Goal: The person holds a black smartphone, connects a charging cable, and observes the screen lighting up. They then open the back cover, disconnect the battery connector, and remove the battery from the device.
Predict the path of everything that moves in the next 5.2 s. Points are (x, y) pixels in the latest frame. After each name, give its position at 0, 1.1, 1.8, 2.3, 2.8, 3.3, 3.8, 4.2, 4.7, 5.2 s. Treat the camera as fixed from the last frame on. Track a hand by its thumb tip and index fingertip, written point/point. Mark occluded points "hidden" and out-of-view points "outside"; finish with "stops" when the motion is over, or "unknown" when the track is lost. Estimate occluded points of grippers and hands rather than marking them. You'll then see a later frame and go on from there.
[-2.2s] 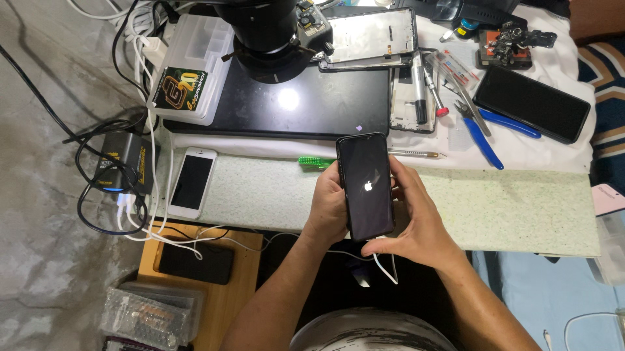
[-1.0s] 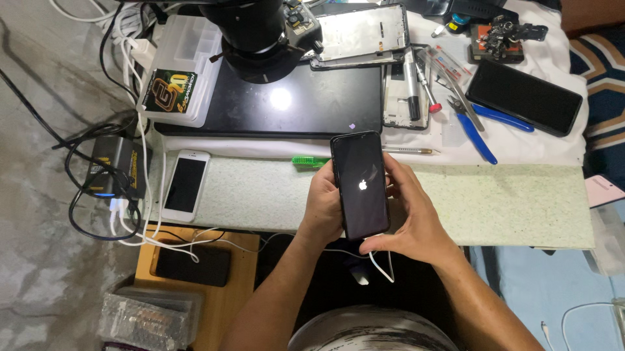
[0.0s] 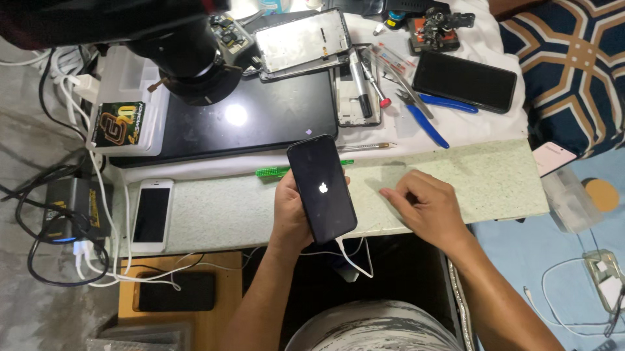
black phone in dark case: (465, 82) (474, 81) outside (551, 254) (543, 261) (536, 264) stops
white charging cable: (360, 270) (369, 269) (375, 267) (377, 269) (367, 268) (366, 271) stops
left hand: (326, 181)/(329, 167) (334, 184)/(337, 170) (336, 184)/(341, 169) (339, 185)/(341, 171) (333, 184)/(337, 171) (333, 180)/(336, 171) (331, 181)/(332, 166) stops
right hand: (384, 191)/(399, 198) (490, 120)/(504, 55) (606, 235)/outside (537, 245)/(538, 259) (506, 256)/(540, 285) (596, 198)/(598, 201) (387, 179)/(388, 177) (371, 191)/(376, 188) stops

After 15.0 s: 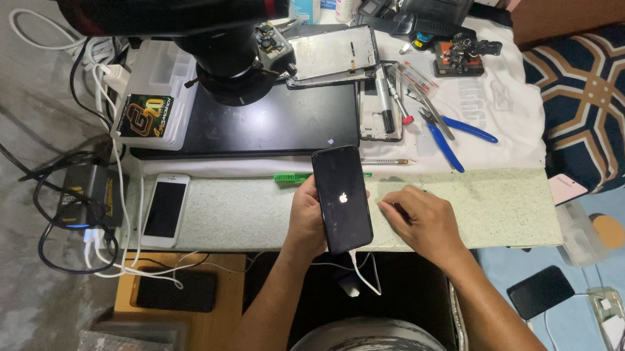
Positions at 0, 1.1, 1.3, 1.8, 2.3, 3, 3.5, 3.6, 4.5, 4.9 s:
right hand: (381, 205)/(387, 202) (381, 206)/(387, 202) (381, 206)/(387, 202) (382, 205)/(388, 203) (382, 206)/(389, 203) (382, 207)/(388, 203) (390, 203)/(391, 194) (388, 212)/(391, 191) (346, 248)/(372, 187) (347, 253)/(371, 187)

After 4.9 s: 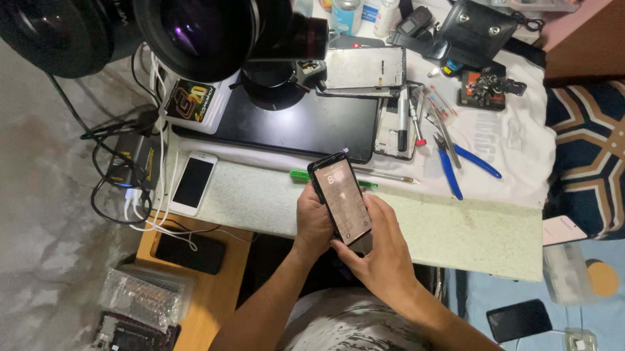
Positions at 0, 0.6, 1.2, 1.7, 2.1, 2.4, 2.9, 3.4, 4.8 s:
black iPhone: (341, 198) (337, 199) (336, 195) (337, 194) (337, 192) (341, 186) (340, 182) (339, 176) (343, 179)
white charging cable: hidden hidden hidden hidden (358, 252) (361, 243) (359, 242) (358, 272) (349, 272)
left hand: (346, 191)/(343, 181) (345, 192)/(337, 177) (334, 187)/(334, 177) (304, 177)/(351, 171) (302, 170)/(329, 145) (308, 163)/(333, 138) (305, 158)/(334, 135) (303, 153)/(326, 129) (310, 153)/(336, 133)
right hand: (337, 246)/(368, 195) (335, 244)/(365, 193) (336, 236)/(362, 193) (332, 238)/(364, 193) (338, 246)/(373, 211) (351, 238)/(361, 233) (353, 235)/(359, 237) (365, 231)/(349, 236) (364, 227)/(350, 232)

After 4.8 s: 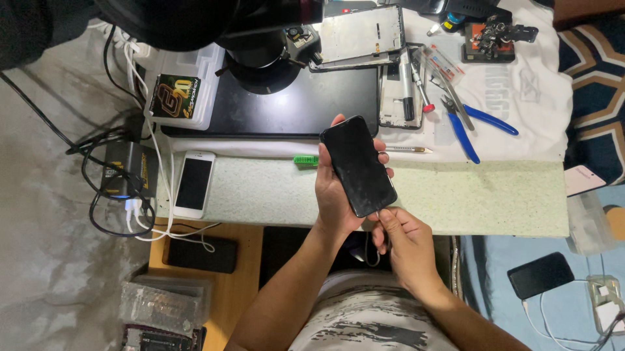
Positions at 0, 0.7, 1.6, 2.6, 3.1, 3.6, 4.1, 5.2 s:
black iPhone: (358, 167) (360, 170) (360, 170) (361, 171) (362, 173) (360, 171) (338, 157) (336, 171)
white charging cable: (375, 261) (376, 254) (376, 254) (376, 253) (378, 224) (379, 221) hidden (331, 247)
left hand: (319, 143)/(344, 116) (321, 145)/(346, 118) (323, 145)/(350, 117) (324, 148)/(350, 119) (326, 148)/(354, 120) (323, 147)/(348, 119) (295, 141)/(314, 110) (297, 148)/(319, 118)
right hand: (384, 213)/(370, 220) (381, 218)/(369, 230) (380, 220)/(369, 231) (376, 222)/(371, 230) (377, 225)/(371, 229) (378, 221)/(373, 232) (368, 244)/(362, 244) (343, 263)/(341, 257)

